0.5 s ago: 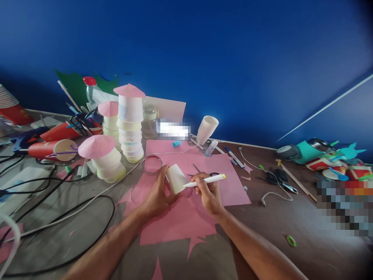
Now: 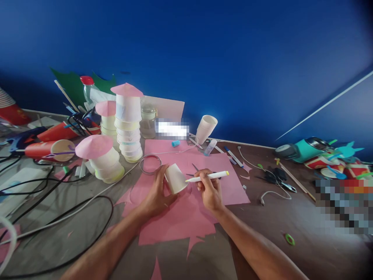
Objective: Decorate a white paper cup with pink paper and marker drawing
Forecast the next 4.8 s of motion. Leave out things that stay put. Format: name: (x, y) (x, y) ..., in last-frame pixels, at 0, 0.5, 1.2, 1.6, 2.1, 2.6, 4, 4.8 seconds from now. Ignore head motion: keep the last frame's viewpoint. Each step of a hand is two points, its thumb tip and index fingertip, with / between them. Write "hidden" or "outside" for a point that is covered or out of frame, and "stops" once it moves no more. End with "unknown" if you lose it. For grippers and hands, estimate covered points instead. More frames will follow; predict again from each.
white marker with yellow end: (207, 177) (207, 174) (208, 173) (204, 179) (199, 191) (193, 197) (200, 184) (202, 179)
right hand: (202, 171)/(196, 180) (201, 169)/(197, 178) (202, 167)/(197, 175) (195, 176)/(192, 170) (194, 182)/(188, 179) (191, 187)/(182, 185) (188, 184)/(185, 188) (193, 177)/(190, 184)

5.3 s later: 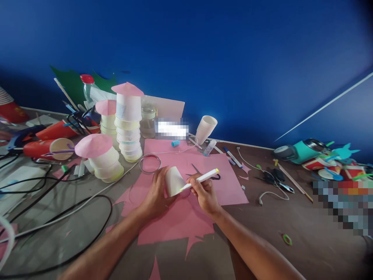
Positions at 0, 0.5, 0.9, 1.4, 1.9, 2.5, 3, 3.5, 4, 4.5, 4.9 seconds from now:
white marker with yellow end: (200, 180) (202, 184) (195, 191) (207, 181) (200, 187) (200, 187) (203, 185) (203, 186) (202, 186) (204, 185) (206, 181)
right hand: (193, 177)/(189, 185) (191, 182)/(189, 175) (192, 187)/(183, 181) (197, 181)/(189, 172) (191, 180)/(187, 188) (190, 180)/(188, 190) (195, 177)/(190, 187) unknown

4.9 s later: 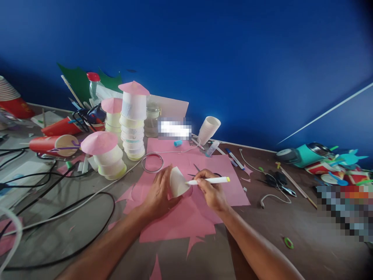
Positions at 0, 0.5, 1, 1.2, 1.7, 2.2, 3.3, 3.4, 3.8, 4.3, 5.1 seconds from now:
white marker with yellow end: (208, 181) (207, 183) (213, 176) (208, 180) (198, 190) (192, 197) (201, 190) (200, 190) (207, 183) (203, 187) (200, 186)
right hand: (197, 179)/(196, 182) (196, 181)/(194, 185) (204, 171)/(200, 170) (199, 174)/(194, 171) (193, 185)/(183, 180) (189, 190)/(178, 186) (188, 189)/(185, 193) (187, 189)/(184, 194) (196, 180)/(191, 186) (192, 184)/(188, 191) (193, 187)/(188, 177)

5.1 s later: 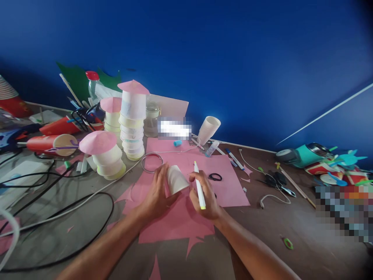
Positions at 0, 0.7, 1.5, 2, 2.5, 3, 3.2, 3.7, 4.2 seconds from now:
white marker with yellow end: (199, 187) (193, 189) (202, 183) (197, 185) (203, 182) (206, 179) (202, 181) (204, 179) (205, 178)
left hand: (177, 188)/(168, 163) (179, 192)/(168, 164) (181, 194)/(172, 165) (182, 195)/(172, 166) (181, 194)/(172, 166) (181, 194)/(171, 165) (182, 194)/(171, 165) (181, 194)/(171, 166) (178, 193)/(172, 166)
right hand: (192, 187)/(188, 177) (191, 189)/(181, 181) (192, 186)/(187, 187) (186, 188)/(183, 189) (192, 185)/(188, 185) (197, 181)/(192, 181) (193, 183)/(188, 185) (195, 180)/(192, 185) (198, 178)/(194, 183)

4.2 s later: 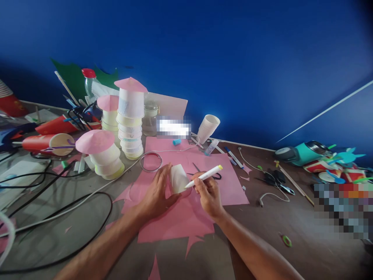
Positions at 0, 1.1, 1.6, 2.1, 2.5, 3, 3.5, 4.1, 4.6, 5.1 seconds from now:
white marker with yellow end: (205, 177) (204, 175) (205, 175) (204, 174) (213, 171) (209, 183) stops
right hand: (197, 177)/(193, 182) (198, 176)/(193, 180) (198, 175)/(194, 181) (198, 175)/(195, 181) (208, 170)/(200, 171) (206, 180)/(195, 171) (200, 175)/(197, 167) (200, 176)/(193, 176) (199, 177)/(192, 180) (198, 176)/(192, 179)

